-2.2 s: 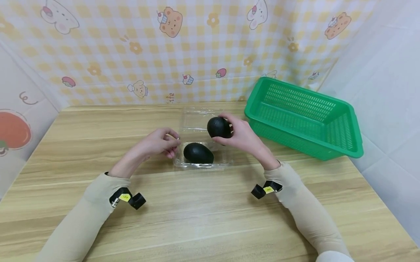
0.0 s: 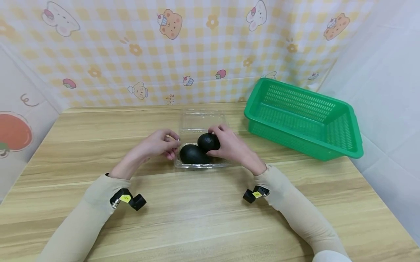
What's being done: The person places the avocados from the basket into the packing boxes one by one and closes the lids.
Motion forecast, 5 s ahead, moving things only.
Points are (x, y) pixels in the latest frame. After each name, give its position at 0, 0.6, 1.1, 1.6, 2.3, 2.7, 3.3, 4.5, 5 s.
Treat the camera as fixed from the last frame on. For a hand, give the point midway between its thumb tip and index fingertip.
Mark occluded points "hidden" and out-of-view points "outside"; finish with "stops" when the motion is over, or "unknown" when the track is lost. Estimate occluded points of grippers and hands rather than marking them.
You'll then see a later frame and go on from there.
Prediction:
clear plastic clamshell box: (202, 142) (202, 142) (202, 142) (202, 142) (202, 142) (202, 142) (202, 142) (203, 136) (202, 132)
left hand: (177, 143) (177, 142) (177, 143) (177, 143) (175, 133) (174, 129) stops
right hand: (205, 143) (206, 144) (206, 143) (208, 138) (214, 130) (221, 121) (225, 120) (224, 126) (224, 125)

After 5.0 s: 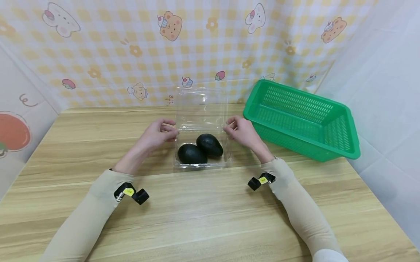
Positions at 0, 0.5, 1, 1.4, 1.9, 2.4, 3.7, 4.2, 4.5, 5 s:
clear plastic clamshell box: (201, 132) (202, 136) (201, 138) (200, 138) (200, 141) (199, 145) stops
left hand: (173, 128) (172, 128) (171, 125) (170, 122) (169, 123) (170, 127) (169, 136) (168, 140) (169, 144) (170, 149)
right hand: (223, 126) (224, 128) (224, 127) (224, 127) (225, 123) (224, 127) (224, 134) (226, 140) (226, 147) (227, 158)

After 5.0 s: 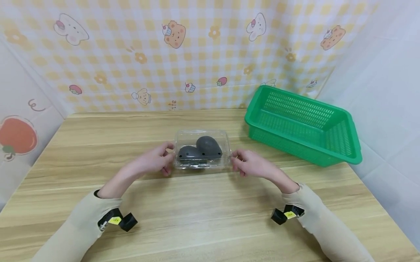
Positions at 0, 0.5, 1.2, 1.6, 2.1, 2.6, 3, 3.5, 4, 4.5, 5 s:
left hand: (173, 152) (173, 156) (174, 166) (175, 165) (175, 162) (175, 163) (175, 162) (175, 162) (175, 162) (172, 159) (170, 151)
right hand: (229, 162) (229, 165) (227, 166) (225, 163) (224, 159) (225, 159) (225, 159) (225, 160) (224, 160) (230, 154) (231, 151)

